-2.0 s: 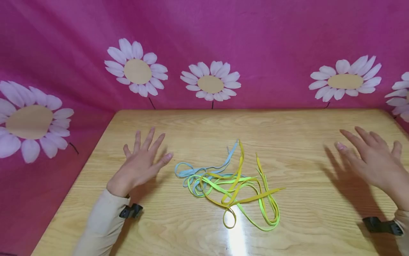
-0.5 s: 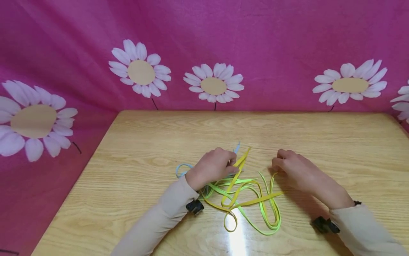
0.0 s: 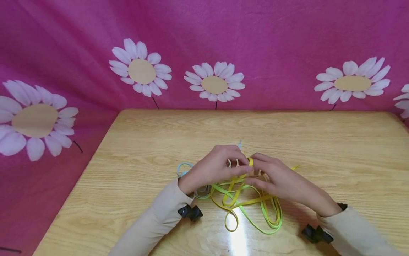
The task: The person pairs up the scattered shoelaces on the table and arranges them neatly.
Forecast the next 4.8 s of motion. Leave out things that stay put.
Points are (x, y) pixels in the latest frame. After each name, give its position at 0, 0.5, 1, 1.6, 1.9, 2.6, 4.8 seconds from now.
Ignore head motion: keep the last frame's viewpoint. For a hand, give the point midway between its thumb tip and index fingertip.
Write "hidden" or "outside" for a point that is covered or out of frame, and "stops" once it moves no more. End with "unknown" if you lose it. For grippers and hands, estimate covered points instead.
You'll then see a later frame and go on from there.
yellow shoelace: (229, 210) (227, 210) (228, 209) (226, 208) (226, 207) (233, 209) (253, 146)
left hand: (250, 168) (243, 151) (215, 149) (192, 137) (185, 130) (166, 118) (143, 137)
right hand: (247, 174) (232, 175) (287, 186) (282, 190) (285, 192) (320, 182) unknown

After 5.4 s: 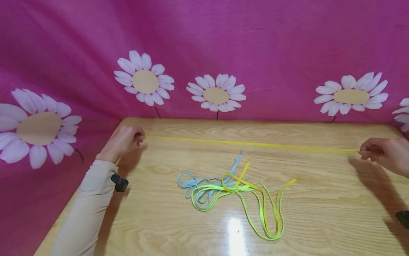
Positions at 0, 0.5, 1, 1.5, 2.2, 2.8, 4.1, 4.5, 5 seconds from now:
left hand: (146, 139) (153, 136) (156, 141) (157, 142) (155, 141) (158, 139) (153, 141) (163, 137) (232, 147)
right hand: (357, 152) (346, 149) (340, 152) (340, 152) (339, 150) (339, 149) (341, 144) (346, 143) (314, 165)

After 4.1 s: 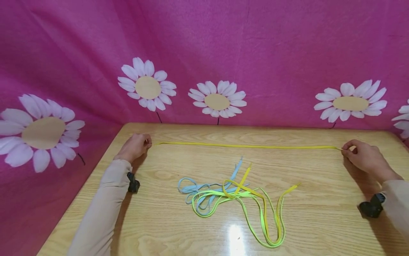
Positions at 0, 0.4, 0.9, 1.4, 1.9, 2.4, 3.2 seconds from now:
left hand: (155, 145) (165, 141) (233, 152) (265, 164) (256, 175) (256, 175) (248, 172)
right hand: (341, 150) (346, 148) (315, 171) (298, 188) (295, 193) (296, 194) (298, 194)

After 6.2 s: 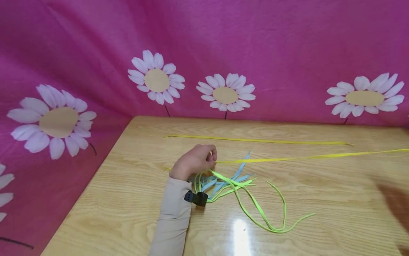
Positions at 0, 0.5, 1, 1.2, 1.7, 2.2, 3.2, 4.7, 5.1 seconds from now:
yellow shoelace: (300, 158) (302, 152) (275, 154) (266, 154) (255, 145) (255, 143) (256, 143) stops
left hand: (216, 162) (190, 150) (167, 145) (165, 144) (167, 139) (171, 139) (173, 136) (177, 138) (176, 138)

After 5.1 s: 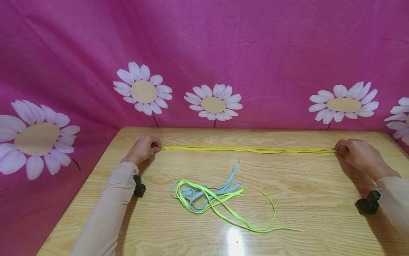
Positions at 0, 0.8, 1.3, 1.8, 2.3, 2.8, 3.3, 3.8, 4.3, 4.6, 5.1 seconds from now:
light blue shoelace: (200, 193) (200, 193) (200, 193) (200, 193) (200, 193) (200, 193) (200, 193) (200, 193) (200, 193) (238, 193) (243, 212)
left hand: (165, 148) (169, 148) (159, 150) (162, 148) (160, 148) (160, 148) (161, 147) (159, 147) (226, 180) (231, 192) (238, 210)
right hand: (335, 150) (336, 151) (336, 153) (333, 153) (334, 152) (328, 153) (332, 152) (335, 154) (271, 170) (248, 181) (252, 208)

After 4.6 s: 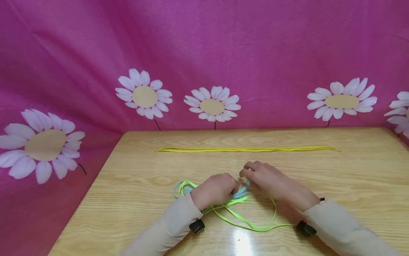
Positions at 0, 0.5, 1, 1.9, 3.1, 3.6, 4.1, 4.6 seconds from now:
light blue shoelace: (239, 193) (244, 210) (244, 204) (258, 179) (285, 171) (286, 171) (280, 171) (265, 174)
left hand: (231, 191) (238, 209) (240, 207) (223, 200) (232, 201) (229, 210) (221, 177) (193, 156)
right hand: (248, 180) (251, 206) (254, 194) (321, 138) (349, 123) (339, 130) (338, 138) (344, 140)

